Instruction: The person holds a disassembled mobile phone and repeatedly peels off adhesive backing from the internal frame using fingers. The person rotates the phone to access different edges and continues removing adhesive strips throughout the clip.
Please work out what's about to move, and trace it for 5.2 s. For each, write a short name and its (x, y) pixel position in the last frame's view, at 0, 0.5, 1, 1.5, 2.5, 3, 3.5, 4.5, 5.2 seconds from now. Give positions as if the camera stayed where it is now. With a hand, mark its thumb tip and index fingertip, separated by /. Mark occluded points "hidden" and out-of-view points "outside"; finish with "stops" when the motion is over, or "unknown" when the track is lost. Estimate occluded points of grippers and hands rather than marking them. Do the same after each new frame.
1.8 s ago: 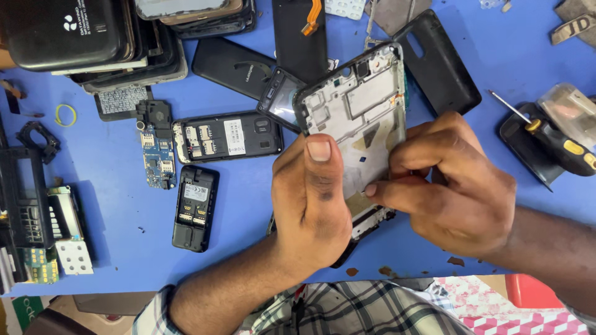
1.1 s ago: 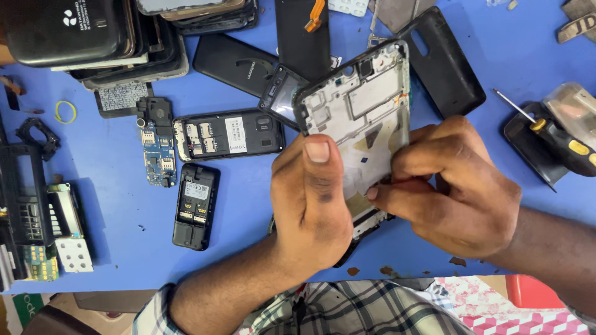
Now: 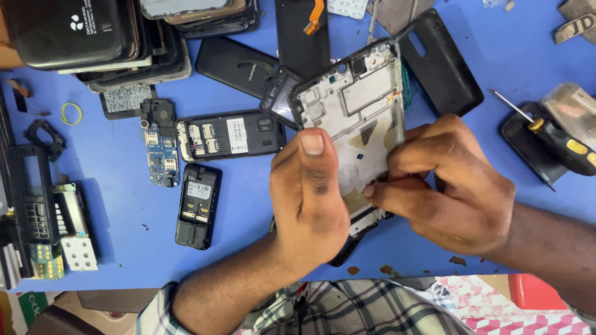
left hand: (306, 140)/(331, 177) (303, 139)/(329, 176) (297, 131)/(352, 144) (295, 132)/(344, 152) (293, 130)/(328, 168) (290, 124)/(332, 165) (300, 118)/(347, 154) (304, 124)/(338, 168) (303, 121)/(353, 154)
right hand: (374, 191)/(374, 185) (385, 184)/(377, 187) (376, 203)/(376, 194) (376, 198)/(377, 193) (374, 201)/(374, 197) (373, 202)/(377, 197) (374, 201)/(377, 191) (373, 204)/(375, 196) (377, 206)/(379, 194)

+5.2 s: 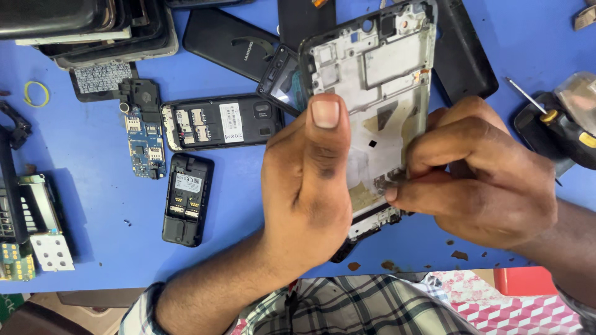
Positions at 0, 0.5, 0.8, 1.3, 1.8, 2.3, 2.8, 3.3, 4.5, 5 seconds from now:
silver and black smartphone frame: (370, 121) (364, 120) (370, 119) (368, 122) (370, 118) (364, 116) (367, 115) (369, 113) (395, 116) (399, 122)
left hand: (316, 101)/(365, 142) (308, 94)/(350, 150) (322, 105)/(347, 163) (316, 103)/(348, 163) (318, 114)/(342, 170) (311, 108)/(336, 161) (321, 115)/(330, 169) (322, 120)/(333, 164) (378, 148)/(378, 125) (384, 185)/(387, 108)
right hand: (386, 200)/(391, 187) (382, 205)/(385, 192) (388, 181)/(389, 182) (372, 205)/(376, 195) (382, 194)/(388, 184) (387, 201)/(390, 192) (393, 169)/(398, 174) (419, 158)/(419, 167) (411, 181)/(413, 178) (459, 139)/(464, 138)

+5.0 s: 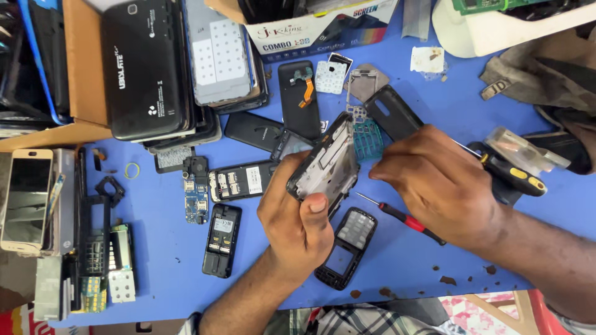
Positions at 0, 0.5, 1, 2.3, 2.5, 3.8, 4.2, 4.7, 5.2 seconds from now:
silver and black smartphone frame: (328, 166) (347, 182) (317, 176) (290, 158) (290, 158) (286, 155) (284, 157) (296, 157) (310, 154)
left hand: (316, 193)/(329, 161) (349, 205)/(344, 160) (310, 194)/(316, 163) (255, 168)/(287, 186) (256, 170)/(287, 185) (252, 170)/(280, 188) (248, 167)/(280, 182) (260, 169)/(294, 173) (279, 153)/(307, 145)
right hand: (384, 177)/(377, 174) (383, 197)/(370, 182) (384, 178)/(376, 172) (370, 210)/(355, 202) (373, 204)/(361, 194) (383, 169)/(364, 145) (396, 177)/(378, 144) (395, 158)/(377, 124) (388, 163)/(375, 128)

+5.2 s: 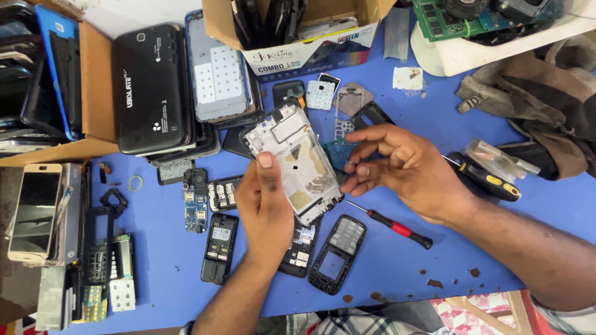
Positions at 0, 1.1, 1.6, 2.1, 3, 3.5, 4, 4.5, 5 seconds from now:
silver and black smartphone frame: (292, 162) (337, 183) (329, 164) (326, 151) (349, 170) (341, 160) (342, 155) (349, 160) (340, 151)
small dark adhesive strip: hidden (350, 175) hidden hidden (340, 146) (330, 131) (331, 128) (339, 131) (329, 126)
left hand: (264, 160)/(290, 156) (346, 183)/(339, 174) (321, 156)/(321, 153) (315, 135)/(312, 135) (342, 153)/(336, 156) (332, 145)/(327, 149) (333, 141)/(328, 142) (341, 143)/(338, 148) (331, 142)/(327, 144)
right hand: (363, 170)/(349, 140) (367, 175)/(365, 140) outside/(472, 145) (528, 304)/(498, 278) (412, 315)/(420, 271) (396, 289)/(423, 251) (405, 252)/(397, 235) (427, 241)/(431, 231) (443, 309)/(438, 263)

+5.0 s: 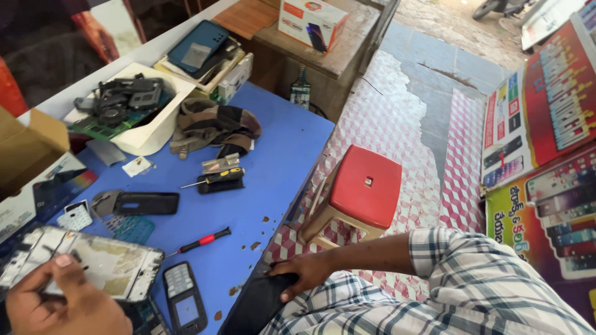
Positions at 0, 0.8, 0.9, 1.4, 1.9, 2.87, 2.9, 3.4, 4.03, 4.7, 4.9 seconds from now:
silver and black smartphone frame: (86, 264) (89, 270) (88, 267) (90, 264) (90, 266) (86, 273) (87, 275) (79, 277) (81, 276) (81, 289) (82, 283)
small dark adhesive strip: (53, 253) (54, 258) (53, 255) (56, 251) (61, 253) (56, 260) (58, 261) (53, 261) (62, 262) (71, 263) (72, 269)
left hand: (66, 263)/(67, 269) (68, 265)/(70, 275) (68, 262)/(73, 269) (69, 264)/(75, 268) (68, 262)/(68, 270) (67, 267)/(68, 275) (69, 266)/(69, 275) (64, 268)/(60, 279) (68, 272)/(71, 271) (70, 276)/(70, 276) (73, 276)/(74, 273)
right hand: (286, 300)/(268, 276) (283, 309)/(266, 267) (281, 306)/(266, 265) (265, 295)/(263, 262) (260, 267)/(262, 271) (274, 261)/(284, 278) (276, 260)/(284, 279) (257, 298)/(258, 281) (272, 314)/(264, 304) (90, 261)/(80, 251) (82, 264)/(77, 257)

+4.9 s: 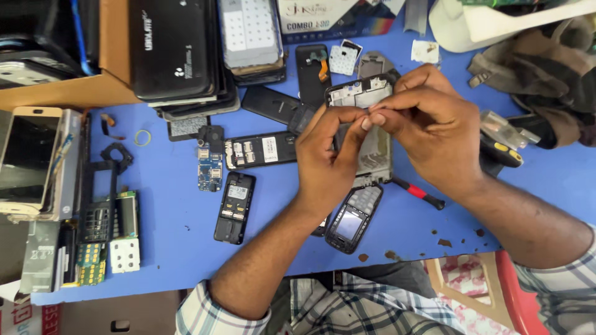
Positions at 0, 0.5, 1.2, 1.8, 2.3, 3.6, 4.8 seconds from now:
silver and black smartphone frame: (363, 132) (362, 114) (343, 117) (349, 118) (350, 120) stops
left hand: (365, 120)/(364, 116) (343, 112)/(357, 98) (317, 89)/(335, 84) (324, 98)/(346, 91) (326, 103)/(350, 102) (325, 104)/(348, 100) (320, 106)/(346, 111)
right hand: (377, 115)/(380, 104) (419, 101)/(417, 94) (359, 151)/(358, 148) (356, 148)/(359, 145) (355, 146)/(356, 144) (365, 147)/(355, 149) (363, 153)/(358, 150)

